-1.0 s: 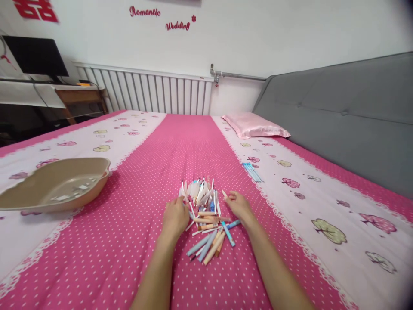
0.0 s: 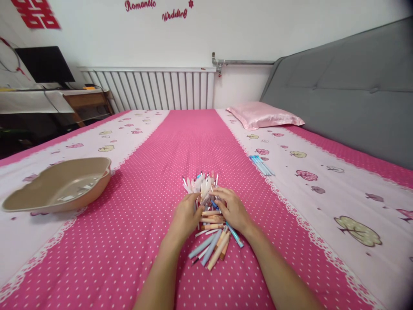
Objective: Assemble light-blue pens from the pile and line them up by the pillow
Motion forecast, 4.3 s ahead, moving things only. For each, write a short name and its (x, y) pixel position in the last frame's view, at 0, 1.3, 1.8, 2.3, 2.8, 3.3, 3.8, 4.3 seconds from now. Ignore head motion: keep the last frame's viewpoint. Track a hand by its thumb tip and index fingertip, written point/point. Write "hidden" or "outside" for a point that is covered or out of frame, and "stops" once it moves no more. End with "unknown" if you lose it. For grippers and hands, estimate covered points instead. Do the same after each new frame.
thin white pen refill: hidden hidden hidden hidden (223, 205) (222, 183) (230, 182) (229, 188)
translucent pink pen barrel: (189, 186) (186, 185) (189, 189) (200, 203) (201, 195) (207, 196) (208, 198) hidden
left hand: (200, 206)/(202, 194) (189, 190)/(190, 187) (190, 186)/(188, 194) (198, 205)/(195, 200) (198, 199)/(200, 202) (204, 198)/(206, 198) (206, 200)/(208, 199) (217, 219)/(213, 222)
right hand: (217, 200)/(207, 193) (219, 198)/(214, 194) (227, 198)/(222, 191) (226, 204)/(217, 201) (225, 199)/(217, 197) (227, 187)/(218, 180) (229, 187)/(226, 183) (235, 193)/(223, 192)

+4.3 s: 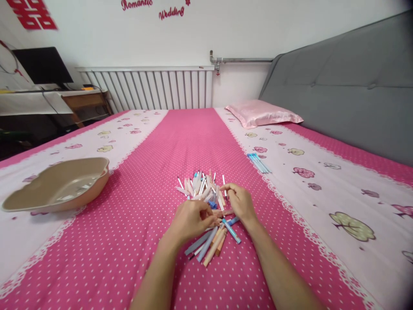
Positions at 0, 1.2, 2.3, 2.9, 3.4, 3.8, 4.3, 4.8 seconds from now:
pale lavender pen barrel: (207, 244) (214, 260) (196, 200) (198, 200) (200, 200) (204, 199) (199, 193) (197, 192)
thin white pen refill: (225, 186) (219, 191) (219, 191) (217, 190) hidden hidden hidden hidden
white pen refill with dark tip: (198, 251) (213, 257) (199, 198) (200, 197) (204, 196) (211, 191) (217, 185) (213, 189)
left hand: (213, 217)/(209, 220) (207, 255)/(228, 257) (196, 203)/(199, 203) (194, 206)/(196, 203) (197, 205)/(203, 202) (202, 203)/(207, 202) (196, 196)/(199, 192) (193, 195)/(196, 191)
right hand: (230, 191)/(219, 190) (221, 196)/(216, 196) (218, 199)/(216, 199) (219, 200)/(215, 197) (210, 194)/(206, 195) (214, 189)/(211, 190) (222, 187)/(216, 184) (220, 190)/(214, 188)

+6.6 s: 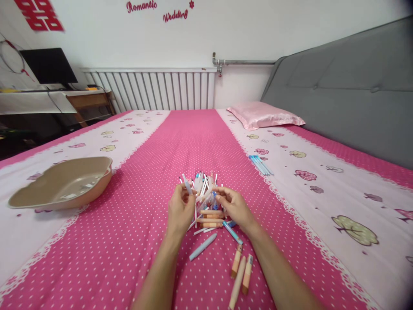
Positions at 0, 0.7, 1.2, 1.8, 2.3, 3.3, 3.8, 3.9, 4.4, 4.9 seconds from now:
pale lavender pen barrel: (188, 186) (204, 197) (205, 197) (196, 194) (197, 192) (208, 198) (213, 198) stops
light-blue pen barrel: (232, 224) (232, 224) (232, 224) (232, 224) (236, 223) (239, 182) (233, 185) (231, 186) stops
blue pen cap: (215, 198) (219, 187) (221, 186) (220, 206) stops
white pen refill with dark tip: (184, 177) (210, 191) (210, 192) hidden hidden hidden hidden hidden hidden hidden
left hand: (194, 195)/(192, 188) (199, 203)/(205, 201) (200, 204)/(206, 201) (195, 201)/(199, 196) (193, 201)/(198, 197) (204, 206)/(210, 200) (203, 209)/(213, 200) (204, 210)/(213, 201) (205, 209)/(215, 199) (208, 207)/(216, 199)
right hand: (216, 196)/(211, 190) (221, 189)/(220, 186) (222, 187)/(221, 185) (234, 199)/(230, 196) (242, 228)/(235, 224) (231, 186)/(234, 182) (225, 190)/(227, 187) (224, 192)/(226, 188) (221, 194)/(222, 187) (221, 195)/(223, 190)

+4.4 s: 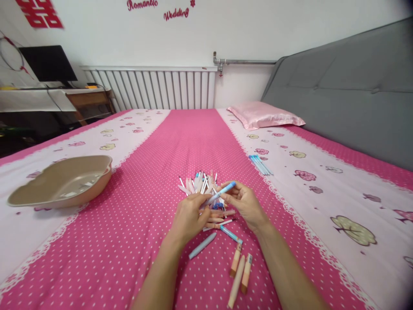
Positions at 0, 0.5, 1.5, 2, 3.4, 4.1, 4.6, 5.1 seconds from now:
pale lavender pen barrel: (212, 198) (214, 199) (215, 197) (216, 198) (215, 198) (215, 198) (215, 199) (203, 190)
light-blue pen barrel: (228, 187) (230, 188) (230, 187) (232, 189) (228, 189) (227, 185) (227, 187) (206, 175)
left hand: (204, 209)/(214, 198) (207, 206)/(216, 198) (208, 205)/(216, 197) (210, 205)/(217, 198) (209, 205)/(215, 200) (216, 202)/(223, 198) (215, 204)/(219, 204) (204, 196)/(207, 198)

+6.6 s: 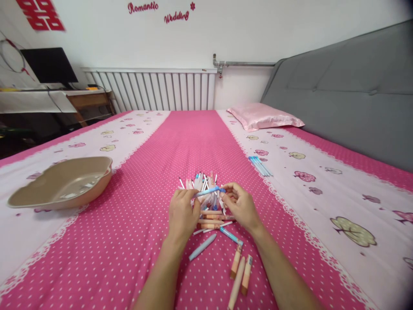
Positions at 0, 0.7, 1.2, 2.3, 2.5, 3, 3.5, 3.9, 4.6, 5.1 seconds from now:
pale lavender pen barrel: (197, 195) (197, 195) (200, 196) (205, 199) (205, 199) (205, 197) (216, 183) (255, 170) (273, 172) (269, 170)
light-blue pen barrel: (211, 190) (212, 190) (215, 190) (190, 177) (190, 177) (187, 179) (201, 167) (248, 153) (264, 161) (262, 160)
blue pen cap: (223, 190) (222, 188) (222, 186) (182, 166) (181, 167) (178, 170) (194, 159) (246, 144) (260, 156) (258, 156)
left hand: (195, 198)/(200, 193) (193, 199)/(198, 194) (198, 199)/(203, 194) (205, 191)/(204, 187) (206, 191)/(204, 189) (206, 192)/(203, 190) (203, 191)/(199, 188) (198, 189)/(195, 187) (196, 190)/(193, 189) (195, 190)/(193, 190)
right hand: (221, 193)/(222, 190) (224, 191)/(220, 185) (223, 191)/(219, 180) (210, 207)/(207, 200) (209, 207)/(208, 201) (210, 204)/(211, 203) (223, 191)/(223, 190) (256, 177)/(256, 176) (278, 174)/(280, 177) (274, 172)/(275, 173)

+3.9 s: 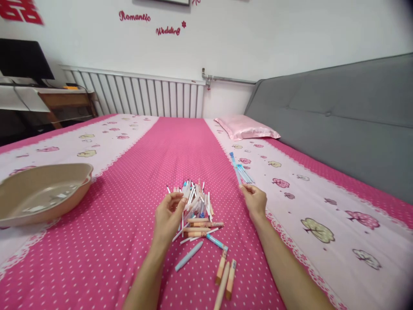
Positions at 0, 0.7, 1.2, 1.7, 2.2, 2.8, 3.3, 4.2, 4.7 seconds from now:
pale lavender pen barrel: (240, 179) (256, 181) (253, 178) stops
light-blue pen barrel: (234, 163) (248, 170) (247, 169) stops
blue pen cap: (232, 155) (245, 166) stops
left hand: (188, 198)/(184, 196) (185, 199)/(182, 198) (184, 199)/(182, 199) (184, 199)/(181, 199) (181, 198)/(178, 198) (157, 231)/(145, 219) outside/(115, 308) outside unknown
right hand: (241, 185)/(241, 185) (260, 183)/(262, 185) (257, 180)/(258, 182) (256, 179)/(257, 181) (258, 180)/(260, 181) (323, 243)/(331, 234) (352, 297)/(362, 279) outside/(355, 292) (337, 308)/(351, 288)

